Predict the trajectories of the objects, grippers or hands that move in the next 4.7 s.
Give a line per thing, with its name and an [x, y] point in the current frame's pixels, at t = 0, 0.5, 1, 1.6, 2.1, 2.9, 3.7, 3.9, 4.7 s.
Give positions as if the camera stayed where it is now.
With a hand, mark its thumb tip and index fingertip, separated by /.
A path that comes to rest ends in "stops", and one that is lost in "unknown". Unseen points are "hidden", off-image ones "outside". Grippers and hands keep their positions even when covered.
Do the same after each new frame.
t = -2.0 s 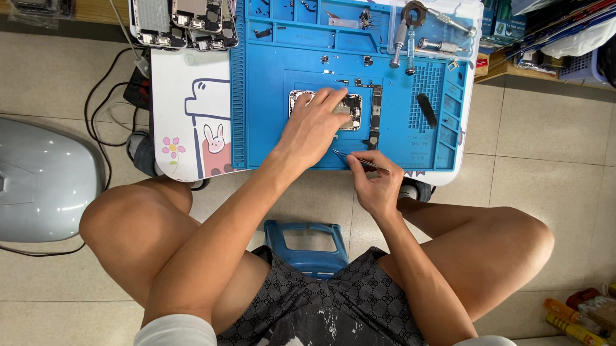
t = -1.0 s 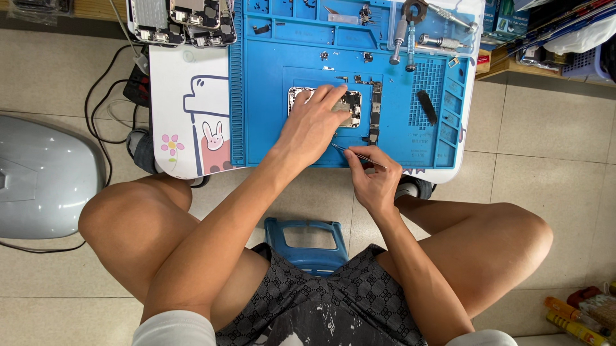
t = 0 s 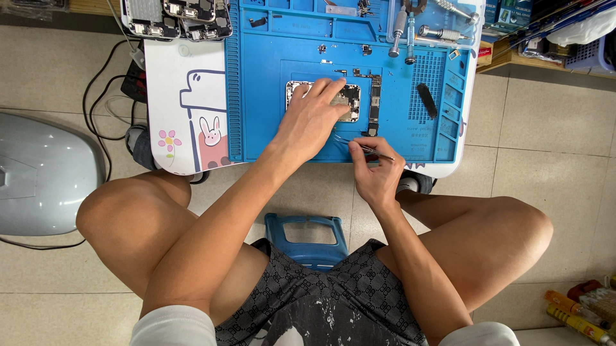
metal tweezers: [367, 150] [391, 142] [425, 105] hidden hidden hidden [410, 105] [398, 124] hidden
small black flex cable part: [352, 100] [352, 100] [352, 100] [352, 100] [349, 98] [350, 100] [375, 104] [376, 109] [334, 72]
left hand: [335, 108]/[347, 111] [333, 111]/[347, 112] [327, 114]/[342, 112] [336, 119]/[346, 107] [332, 120]/[342, 106] [338, 120]/[344, 99] [366, 109]/[364, 98] [369, 112]/[367, 102] [341, 63]/[342, 60]
right hand: [352, 139]/[354, 142] [372, 130]/[372, 132] [418, 99]/[415, 91] [400, 113]/[403, 94] [404, 119]/[401, 98] [404, 116]/[400, 95] [408, 112]/[411, 92] [381, 118]/[378, 117] [482, 38]/[464, 19]

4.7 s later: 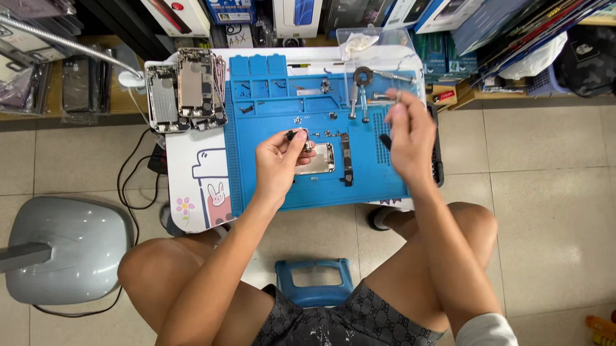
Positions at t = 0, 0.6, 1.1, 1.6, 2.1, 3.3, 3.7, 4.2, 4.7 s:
metal tweezers: hidden hidden [355, 131] [338, 128] [325, 124] [339, 131] [331, 127] [335, 135] [333, 139]
small black flex cable part: [300, 141] [308, 136] [305, 130] [295, 112] [293, 109] [299, 111] [292, 107] [301, 122] [302, 121]
white cleaning cloth: [359, 44] [356, 39] [335, 155] [310, 134] [307, 119] [315, 120] [309, 120] [322, 114] [327, 109]
left hand: [304, 135]/[306, 132] [313, 136]/[321, 127] [312, 136]/[318, 124] [308, 128]/[297, 103] [308, 123]/[297, 99] [312, 128]/[305, 104] [309, 123]/[298, 101] [316, 131]/[307, 114] [315, 130]/[310, 117]
right hand: [399, 106]/[386, 95] [355, 46]/[358, 36] [333, 139]/[332, 133] [316, 129]/[318, 122] [325, 123]/[321, 108] [322, 124]/[314, 121] [324, 124]/[319, 115] [318, 124]/[318, 121] [318, 125]/[316, 122]

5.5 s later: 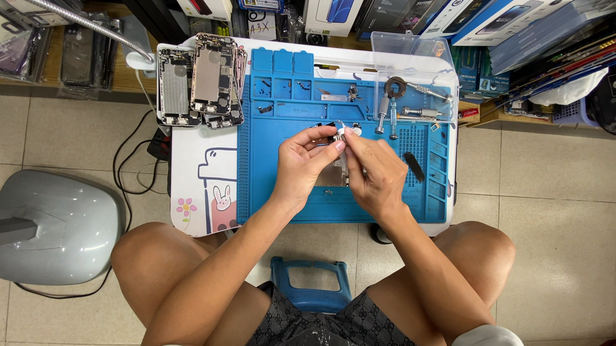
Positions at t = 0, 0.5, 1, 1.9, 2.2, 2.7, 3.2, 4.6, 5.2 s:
metal tweezers: [365, 160] [364, 160] [365, 158] [376, 138] [357, 144] [358, 146] [378, 143] [369, 152] [373, 157]
small black flex cable part: [332, 134] [332, 134] [331, 132] [322, 126] [324, 126] [323, 125] [317, 117] [330, 125] [330, 125]
white cleaning cloth: [349, 132] [347, 127] [347, 130] [342, 149] [342, 144] [340, 142] [352, 127] [337, 154] [341, 160]
left hand: [342, 145]/[335, 129] [345, 148]/[338, 130] [345, 146]/[337, 129] [336, 142]/[332, 126] [337, 142]/[333, 125] [338, 139]/[333, 125] [326, 128]/[329, 118] [335, 138]/[336, 128] [339, 138]/[336, 125]
right hand: [348, 144]/[341, 131] [349, 145]/[342, 131] [349, 145]/[346, 133] [377, 139]/[368, 129] [357, 144]/[352, 134] [355, 145]/[349, 134] [370, 134]/[364, 126] [361, 142]/[353, 136] [361, 144]/[353, 137]

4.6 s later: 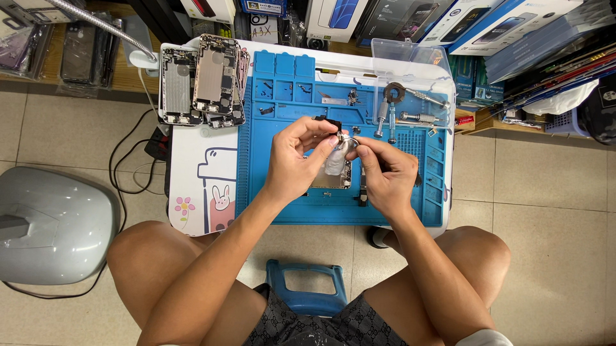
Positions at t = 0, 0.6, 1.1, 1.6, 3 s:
metal tweezers: [369, 154] [373, 158] [373, 158] [386, 150] [376, 162]
small black flex cable part: [331, 127] [331, 126] [325, 123] [316, 116] [332, 127]
white cleaning cloth: [337, 156] [341, 161] [338, 156] [340, 138] [342, 153]
left hand: [335, 139]/[337, 129] [339, 140]/[336, 126] [335, 135]/[330, 120] [327, 126]/[321, 116] [340, 142]/[337, 130]
right hand: [361, 144]/[353, 137] [361, 146]/[353, 139] [360, 147]/[356, 139] [375, 136]/[369, 129] [357, 149]/[355, 143]

